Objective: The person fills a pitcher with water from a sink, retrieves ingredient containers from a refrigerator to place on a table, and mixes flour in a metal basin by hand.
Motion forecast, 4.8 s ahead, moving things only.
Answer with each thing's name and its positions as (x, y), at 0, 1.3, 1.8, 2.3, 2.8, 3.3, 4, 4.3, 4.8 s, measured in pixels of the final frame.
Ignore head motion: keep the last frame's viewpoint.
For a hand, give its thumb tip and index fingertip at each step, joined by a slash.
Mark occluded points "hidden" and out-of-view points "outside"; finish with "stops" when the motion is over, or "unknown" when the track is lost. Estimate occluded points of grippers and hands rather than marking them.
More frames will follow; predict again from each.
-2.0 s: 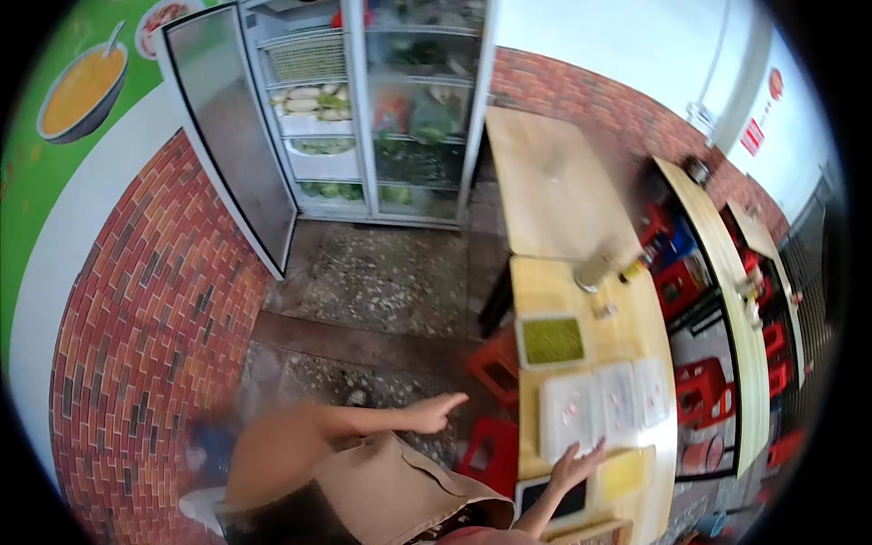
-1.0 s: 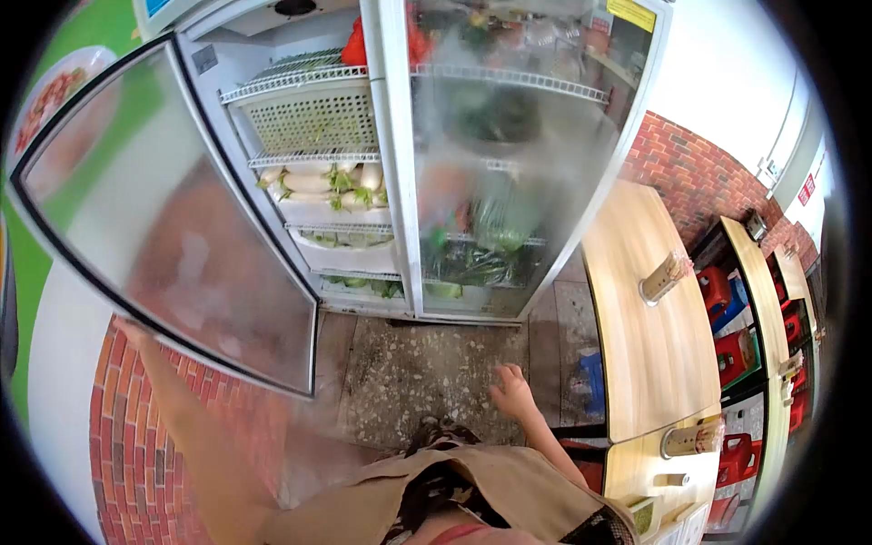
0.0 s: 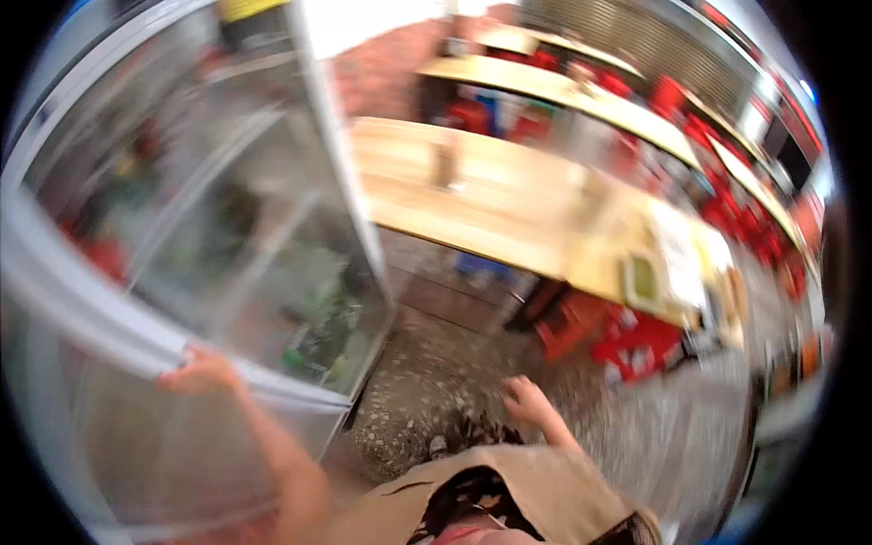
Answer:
left hand: (183, 342)/(159, 375) (767, 348)/(770, 335) (794, 320)/(798, 315) (783, 310)/(784, 309) (812, 291)/(813, 292) (793, 261)/(792, 260) (816, 276)/(815, 278) (814, 277)/(812, 279) unknown
right hand: (509, 398)/(507, 383) (764, 412)/(766, 407) (776, 427)/(774, 428) (796, 328)/(795, 328) (800, 324)/(799, 324) (811, 273)/(810, 273) (819, 298)/(818, 299) (824, 296)/(823, 296) unknown

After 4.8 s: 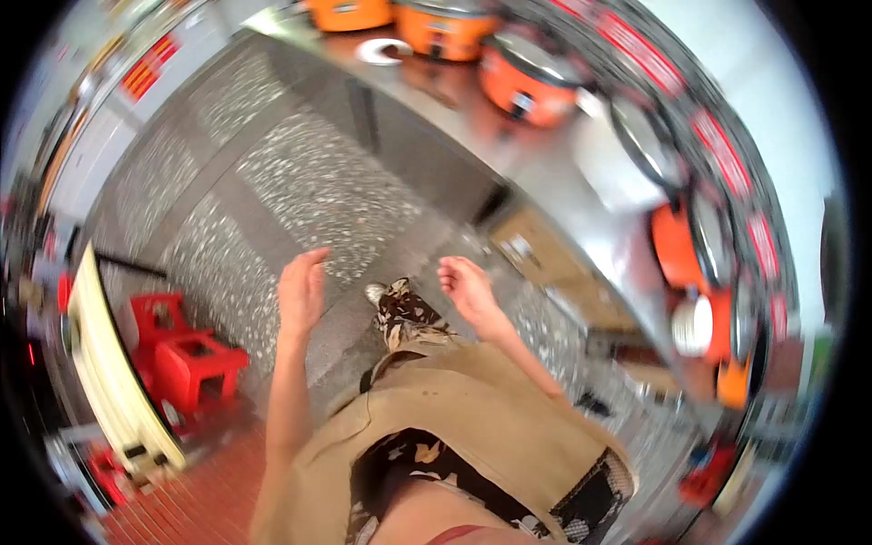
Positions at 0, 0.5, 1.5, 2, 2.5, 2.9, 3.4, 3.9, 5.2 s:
left hand: (311, 266)/(317, 257) (142, 282)/(153, 281) (120, 118)/(124, 121) (143, 43)/(146, 44) (161, 28)/(163, 31) outside outside outside outside
right hand: (449, 257)/(443, 259) (249, 5)/(233, 18) (168, 8)/(163, 14) outside outside outside outside outside outside

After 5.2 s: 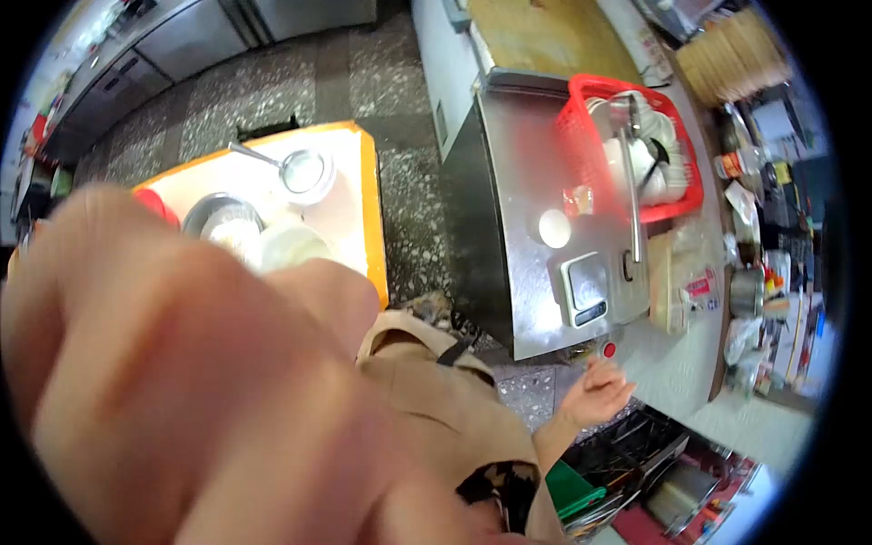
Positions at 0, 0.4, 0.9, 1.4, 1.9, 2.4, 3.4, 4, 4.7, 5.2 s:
white bowl with metal strainer: (305, 174) (305, 174) (305, 174) (305, 174) (305, 174) (305, 174) (303, 177) (349, 122) (538, 122) (530, 130)
right hand: (634, 390)/(600, 390) (657, 168)/(624, 178) outside outside outside (164, 43)/(178, 35) (283, 160)/(280, 173) (326, 128)/(331, 152) (551, 136)/(545, 157) (518, 130)/(516, 142)

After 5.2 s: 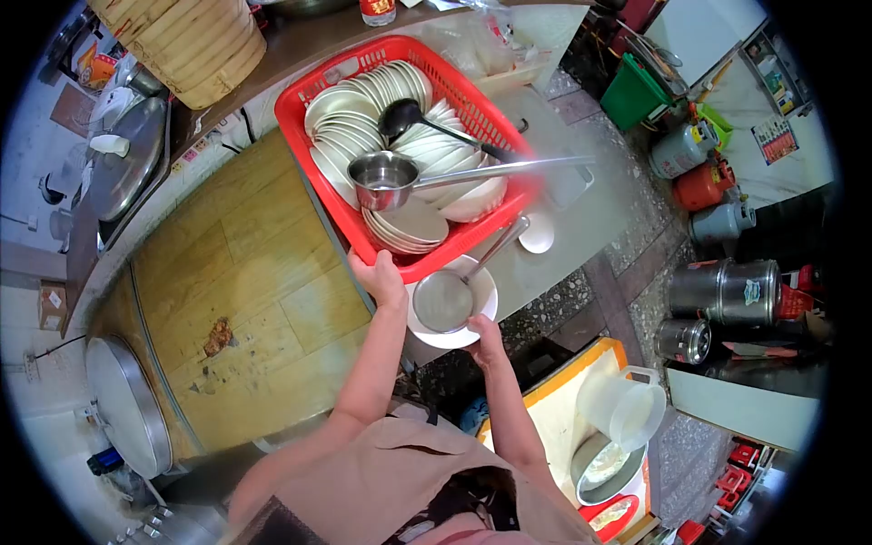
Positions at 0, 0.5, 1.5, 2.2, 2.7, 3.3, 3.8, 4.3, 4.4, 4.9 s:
white bowl with metal strainer: (451, 301) (436, 285) (447, 296) stops
red plastic basket of dishes: (402, 153) (406, 153) (477, 235) stops
metal basin of flour: (609, 467) (609, 467) (610, 468) (586, 497) (570, 497) (570, 492) (567, 491) (570, 491) (573, 491) (582, 486)
left hand: (382, 251)/(360, 237) (362, 238)/(347, 224) (608, 453)/(600, 433) (582, 473)/(583, 462) (544, 504)/(541, 492) (563, 477)/(557, 472) (578, 468)/(578, 458) (568, 471)/(564, 464) (558, 478)/(554, 471) (568, 472)/(564, 468)
right hand: (472, 317)/(468, 308) (461, 303)/(463, 290) (580, 495)/(574, 493) (574, 529)/(578, 529) (582, 515)/(571, 501) (568, 511)/(554, 501) (568, 501)/(555, 489) (576, 502)/(568, 486) (578, 509)/(569, 494) (597, 501)/(585, 489)

